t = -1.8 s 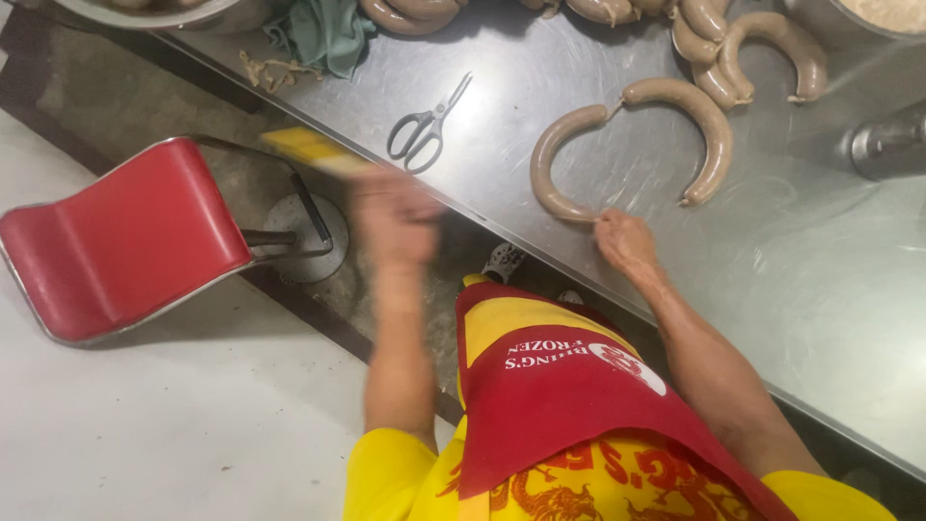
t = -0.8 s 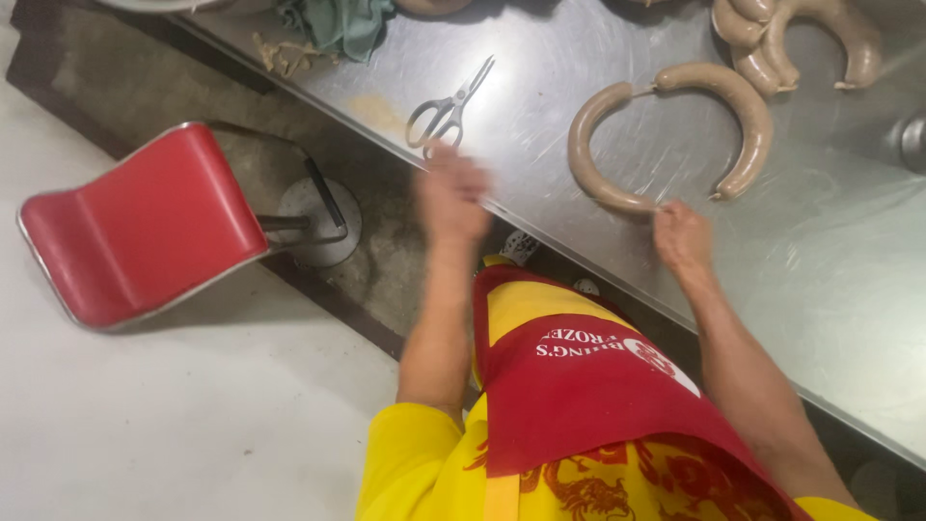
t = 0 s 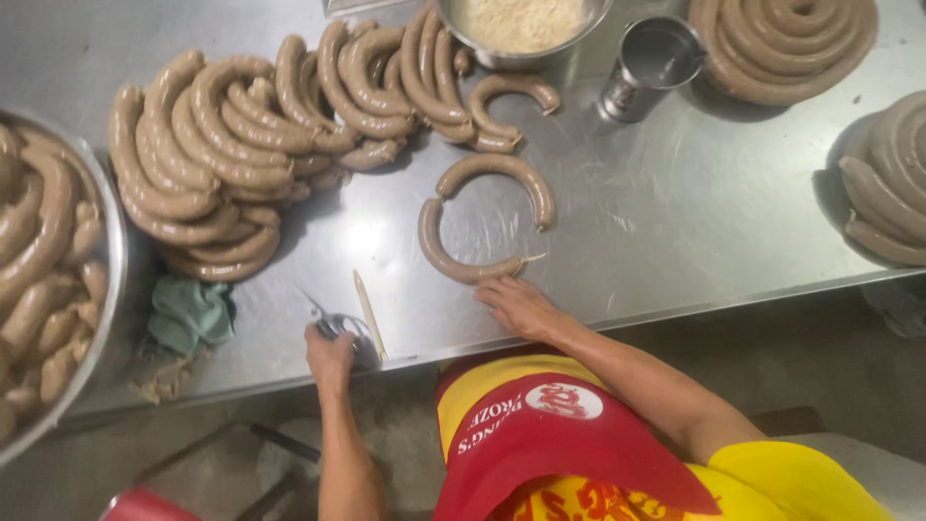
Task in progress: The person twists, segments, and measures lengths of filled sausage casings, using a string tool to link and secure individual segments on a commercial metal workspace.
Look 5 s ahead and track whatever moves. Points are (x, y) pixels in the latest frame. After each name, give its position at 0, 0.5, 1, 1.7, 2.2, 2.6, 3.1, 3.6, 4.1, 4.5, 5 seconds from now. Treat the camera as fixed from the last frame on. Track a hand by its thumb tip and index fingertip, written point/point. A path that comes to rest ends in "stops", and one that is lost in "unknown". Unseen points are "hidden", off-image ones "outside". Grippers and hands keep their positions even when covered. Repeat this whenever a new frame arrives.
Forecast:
dark-handled scissors: (333, 323) (500, 328) (475, 313) (288, 324) (283, 313) stops
pair of tied sausage links: (440, 195) (440, 195) (440, 195) (453, 182) outside (401, 73) (462, 80) stops
long coiled sausage: (900, 162) (900, 162) (900, 162) (900, 162) (900, 162) (900, 162) (900, 162) (900, 162) (900, 162) (900, 162) (880, 201)
left hand: (347, 333)/(318, 321) (498, 351)/(509, 320) (479, 341)/(483, 307) (307, 308)/(287, 304) (368, 312)/(358, 303) (360, 309)/(355, 303) (351, 293)/(337, 289) (386, 254)/(367, 249) (393, 256)/(373, 249) (401, 242)/(380, 233) (376, 259)/(351, 252)
right hand: (495, 316)/(479, 297) (561, 302)/(560, 295) (582, 289)/(580, 275) (441, 203)/(444, 195) outside (458, 100)/(459, 107) (642, 84)/(644, 77) (582, 129)/(581, 126) (711, 135)/(704, 138) (763, 263)/(822, 194) (766, 250)/(796, 201)

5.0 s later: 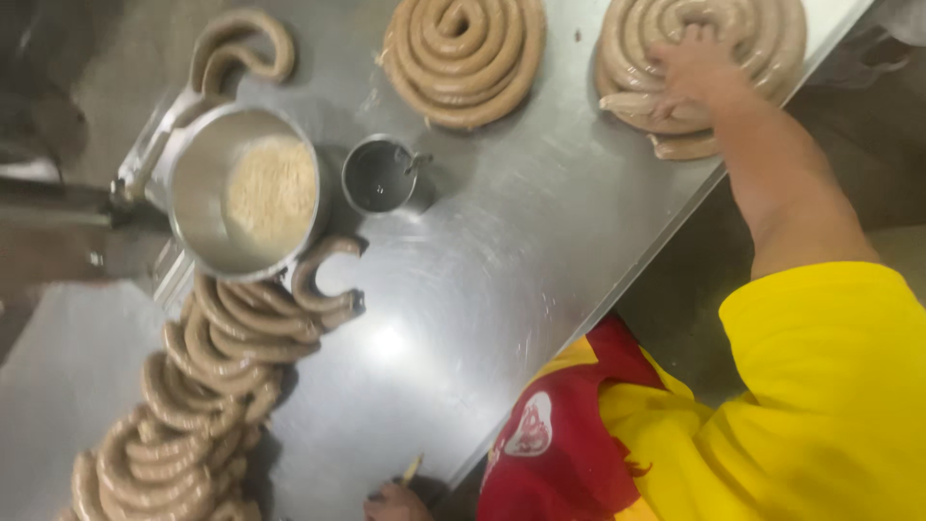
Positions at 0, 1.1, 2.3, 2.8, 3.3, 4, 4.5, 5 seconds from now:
long coiled sausage: (702, 36) (714, 27) (518, 223) (511, 234) (508, 250) (500, 256) (470, 222) (462, 216)
left hand: (348, 412)/(327, 421) (365, 461)/(347, 469) (526, 313)/(514, 281) (515, 337)/(510, 320) (498, 329)/(481, 306) (500, 375)/(497, 367) (390, 326)/(391, 325) (462, 336)/(463, 336)
right hand: (659, 121)/(652, 52) (678, 67)/outside (554, 218)/(541, 197) (523, 243)/(508, 196) (538, 265)/(503, 225) (484, 229)/(487, 167) (468, 183)/(475, 176) (462, 314)/(460, 325)

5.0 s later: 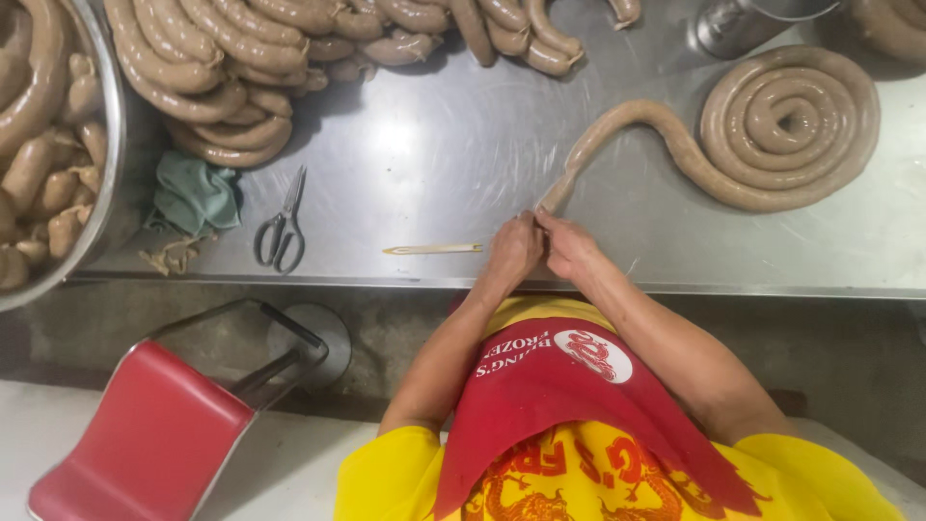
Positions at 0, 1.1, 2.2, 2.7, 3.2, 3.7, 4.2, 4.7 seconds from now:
yellow netting needle with string: (433, 249) (424, 250) (401, 100) (466, 273) (600, 188) (497, 170) (630, 196) (580, 270)
long coiled sausage: (787, 124) (769, 133) (779, 119) (772, 110) (775, 131) (779, 118) (780, 121) (787, 119)
left hand: (536, 225)/(531, 226) (432, 227)/(406, 216) (388, 78)/(398, 67) (469, 263)/(479, 274) (610, 192)/(621, 174) (503, 195)/(509, 198) (637, 211)/(642, 192) (580, 259)/(576, 255)
right hand: (541, 210)/(529, 216) (607, 186)/(619, 186) (590, 218)/(584, 230) (597, 213)/(590, 214) (625, 205)/(618, 195) (626, 213)/(620, 215) (629, 198)/(615, 190) (632, 212)/(623, 211)

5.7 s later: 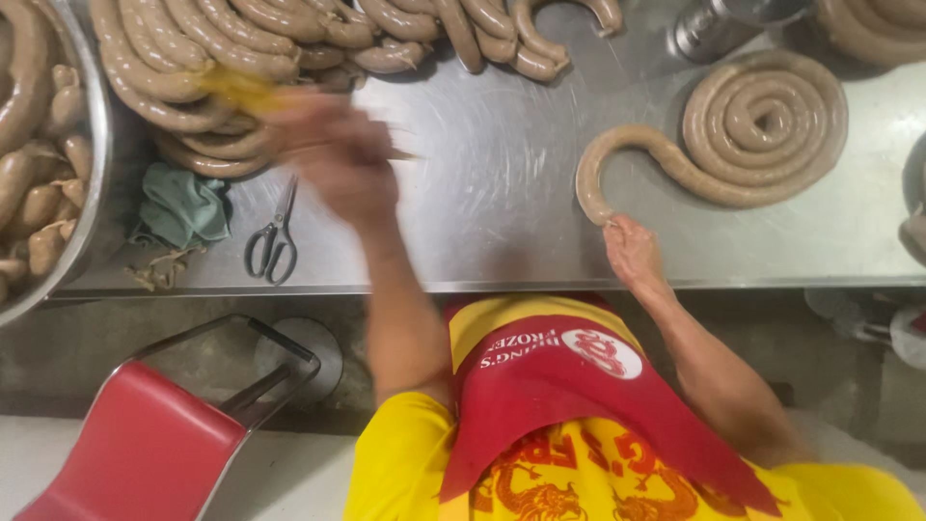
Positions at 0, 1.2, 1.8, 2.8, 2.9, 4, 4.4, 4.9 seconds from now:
yellow netting needle with string: (297, 116) (556, 253) (473, 290) (493, 305) (490, 287) (599, 216) (320, 140) (494, 273)
long coiled sausage: (764, 124) (750, 137) (743, 152) (721, 161) (718, 164) (718, 185) (733, 169) (710, 165)
left hand: (357, 122)/(379, 134) (562, 249)/(563, 240) (481, 299)/(482, 289) (492, 308)/(493, 306) (495, 293)/(492, 295) (593, 223)/(602, 205) (368, 168)/(380, 189) (498, 276)/(494, 281)
right hand: (604, 231)/(602, 228) (670, 190)/(665, 182) (611, 221)/(618, 227) (622, 231)/(617, 240) (613, 229)/(606, 238) (609, 226)/(607, 212) (594, 215)/(594, 225) (590, 216)/(585, 217)

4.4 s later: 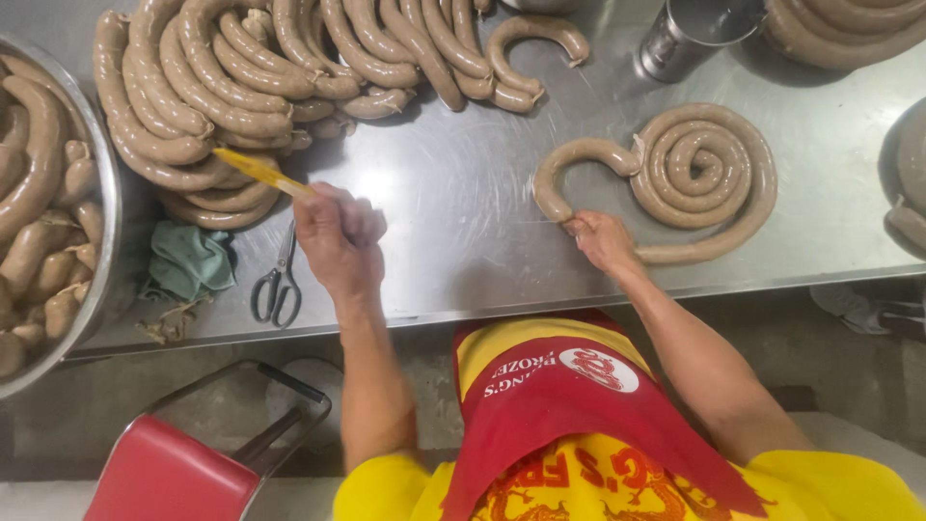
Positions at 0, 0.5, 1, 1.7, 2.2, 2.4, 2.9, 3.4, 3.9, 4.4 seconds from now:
yellow netting needle with string: (289, 185) (479, 293) (574, 215) (469, 279) (549, 246) (517, 283) (477, 277) (504, 231) (522, 272) hidden
long coiled sausage: (700, 168) (676, 167) (669, 169) (655, 171) (635, 185) (650, 185) (649, 180) (659, 178) (664, 172) (672, 181)
left hand: (339, 207)/(354, 225) (483, 295)/(481, 301) (548, 227)/(551, 208) (470, 283)/(473, 277) (544, 258)/(545, 240) (519, 285)/(524, 273) (473, 276)/(476, 274) (508, 229)/(513, 221) (529, 290)/(531, 279) (347, 218)/(362, 233)
right hand: (573, 226)/(574, 235) (567, 227)/(563, 228) (560, 222)/(551, 224) (523, 219)/(519, 215) (519, 225)/(504, 229) (522, 237)/(516, 238) (530, 233)/(517, 232) (553, 266)/(573, 219) (543, 230)/(536, 231) (541, 212)/(551, 213)

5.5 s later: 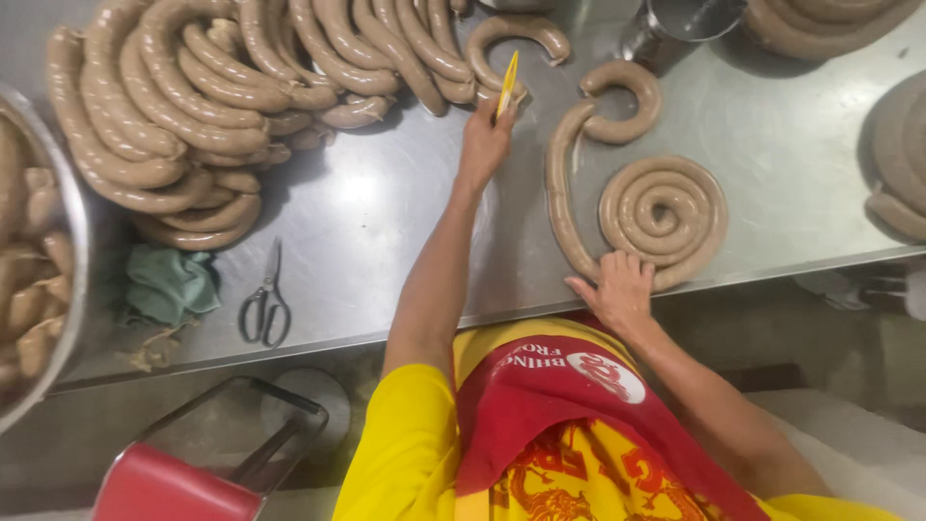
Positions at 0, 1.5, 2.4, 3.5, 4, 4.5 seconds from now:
yellow netting needle with string: (503, 98) (460, 303) (465, 245) (94, 294) (473, 238) (145, 264)
long coiled sausage: (661, 214) (659, 205) (615, 224) (633, 218) (613, 224) (631, 207)
left hand: (512, 117)/(509, 107) (466, 305)/(468, 289) (461, 254)/(462, 241) (172, 297)/(204, 294) (474, 251)/(471, 249) (229, 255)/(255, 276)
right hand: (574, 282)/(605, 268) (535, 243)/(553, 236) (531, 248)/(534, 244) (537, 240)/(536, 245) (534, 245)/(535, 238) (541, 236)/(539, 239)

